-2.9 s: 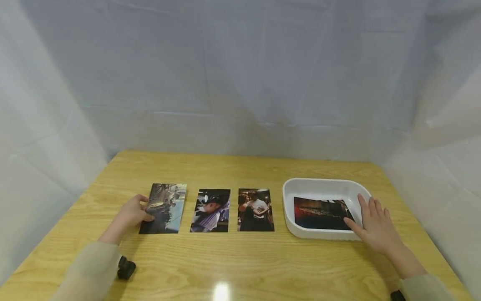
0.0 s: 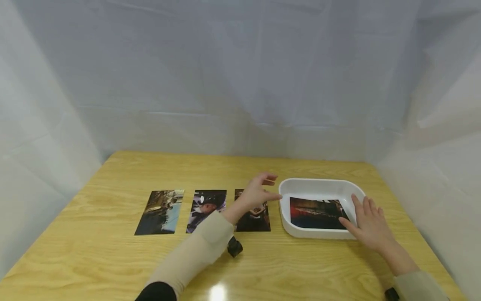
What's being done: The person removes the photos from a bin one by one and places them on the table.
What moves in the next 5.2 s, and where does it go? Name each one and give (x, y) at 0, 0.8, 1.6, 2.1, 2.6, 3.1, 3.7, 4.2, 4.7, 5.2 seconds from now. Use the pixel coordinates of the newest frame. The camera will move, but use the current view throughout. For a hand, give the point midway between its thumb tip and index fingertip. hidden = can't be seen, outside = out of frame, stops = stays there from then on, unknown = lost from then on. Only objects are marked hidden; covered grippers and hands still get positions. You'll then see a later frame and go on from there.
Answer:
dark photo of a red sunset skyline: (318, 213) (318, 213) (318, 213) (319, 213) (318, 211) (319, 209) (316, 211) (322, 198) (304, 172) (272, 212)
left hand: (273, 185) (308, 202) (302, 215) (302, 214) (302, 211) (301, 207) (301, 203) (300, 184) (280, 176) (247, 215)

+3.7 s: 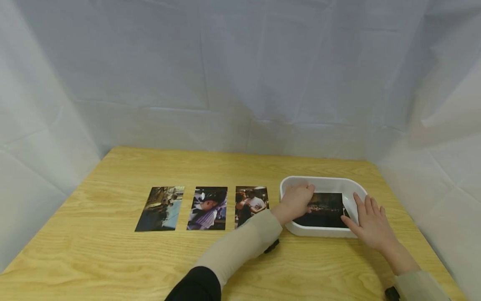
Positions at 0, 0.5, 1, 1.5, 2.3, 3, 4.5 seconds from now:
dark photo of a red sunset skyline: (318, 210) (324, 197) (306, 171) (274, 210) (259, 260) (253, 267) (257, 270)
left hand: (303, 201) (302, 183) (282, 174) (248, 214) (235, 260) (228, 268) (270, 213)

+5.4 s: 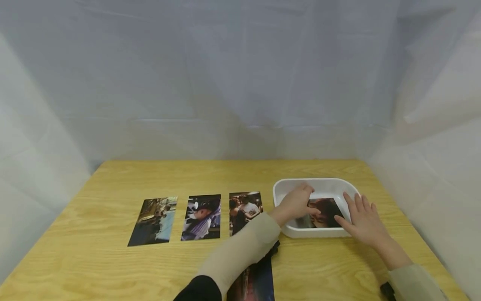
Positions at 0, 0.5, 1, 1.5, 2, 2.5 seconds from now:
close-up photo of a face: (319, 213) (319, 213) (318, 212) (318, 211) (317, 207) (305, 179)
left hand: (307, 200) (302, 213) (300, 215) (303, 199) (303, 192) (281, 174)

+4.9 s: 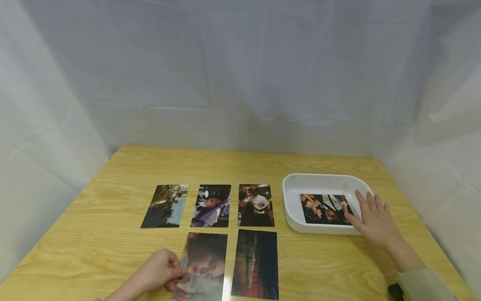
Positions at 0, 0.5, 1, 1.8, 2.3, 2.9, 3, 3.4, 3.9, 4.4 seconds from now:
close-up photo of a face: (202, 267) (203, 267) (204, 268) (208, 257) stops
left hand: (181, 270) (181, 271) (183, 269) (259, 205) (303, 195) (315, 196) (315, 199) (311, 206) (309, 209) (306, 187)

